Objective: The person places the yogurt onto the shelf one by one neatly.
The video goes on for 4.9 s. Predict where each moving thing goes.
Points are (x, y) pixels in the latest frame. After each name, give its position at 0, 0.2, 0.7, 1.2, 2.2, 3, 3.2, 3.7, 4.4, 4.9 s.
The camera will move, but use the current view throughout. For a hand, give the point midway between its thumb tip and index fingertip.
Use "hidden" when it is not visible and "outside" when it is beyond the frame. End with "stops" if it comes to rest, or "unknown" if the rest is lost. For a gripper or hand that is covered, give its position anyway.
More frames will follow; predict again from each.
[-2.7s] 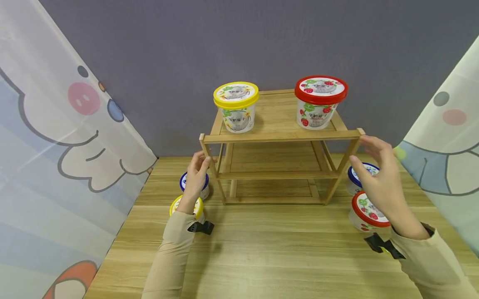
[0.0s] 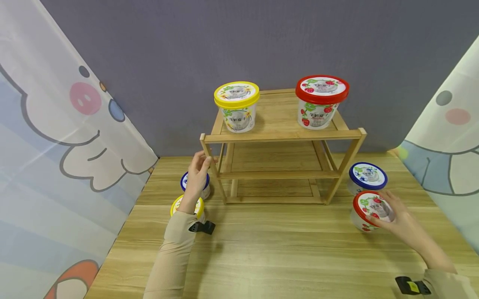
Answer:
right hand: (381, 208) (381, 209) (381, 213) (378, 213) (371, 212) (375, 207) (374, 209) (374, 212) (374, 213) (378, 212)

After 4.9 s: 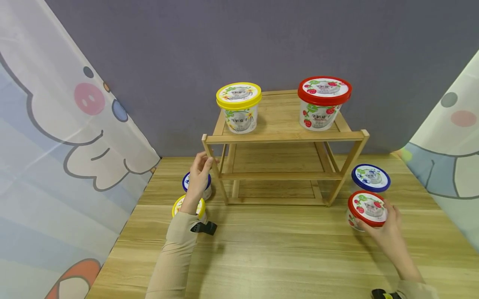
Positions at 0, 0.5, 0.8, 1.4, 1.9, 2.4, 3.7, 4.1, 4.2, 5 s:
red-lidded strawberry yogurt tub: (367, 211) (367, 211) (367, 211) (368, 212) (366, 212) (365, 208) (321, 185) (307, 179) (302, 177) (271, 167)
right hand: (381, 214) (379, 214) (377, 215) (376, 214) (373, 215) (371, 211) (325, 186) (310, 179) (303, 176) (270, 165)

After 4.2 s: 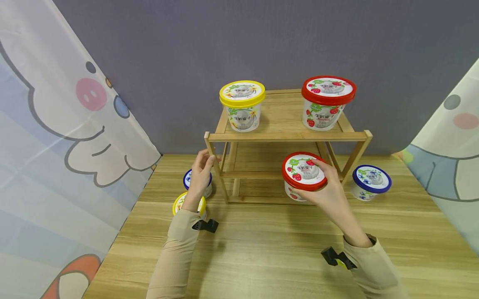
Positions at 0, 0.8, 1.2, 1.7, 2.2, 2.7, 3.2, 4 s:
red-lidded strawberry yogurt tub: (304, 176) (273, 166) (262, 161) (251, 155) (244, 153) stops
right hand: (306, 176) (272, 164) (260, 156) (249, 145) (242, 140) stops

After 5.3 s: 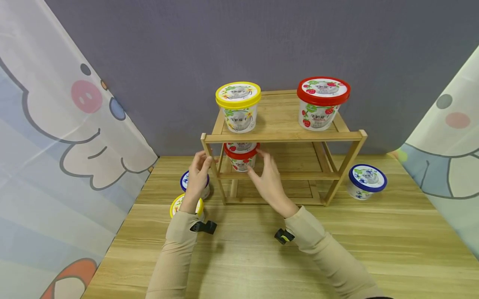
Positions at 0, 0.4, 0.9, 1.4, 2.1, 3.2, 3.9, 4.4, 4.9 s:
right hand: (252, 159) (260, 170) (283, 182) (311, 186) (351, 187) (374, 182) (372, 180) (371, 181) (368, 182)

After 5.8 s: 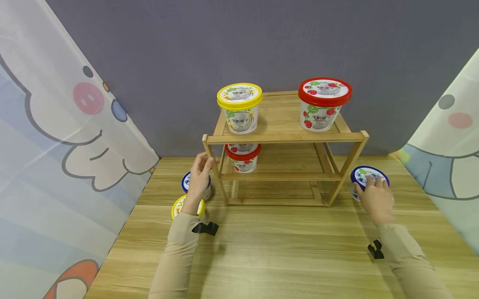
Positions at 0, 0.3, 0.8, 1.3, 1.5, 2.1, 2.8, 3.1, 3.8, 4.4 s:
blue-lidded blueberry yogurt tub: (368, 183) (368, 183) (367, 182) (367, 183) (368, 183) (368, 182) (371, 177) (374, 176) (381, 180) (379, 183)
right hand: (370, 183) (369, 184) (372, 181) (373, 179) (373, 180) (372, 181) (375, 176) (378, 175) (386, 177) (383, 183)

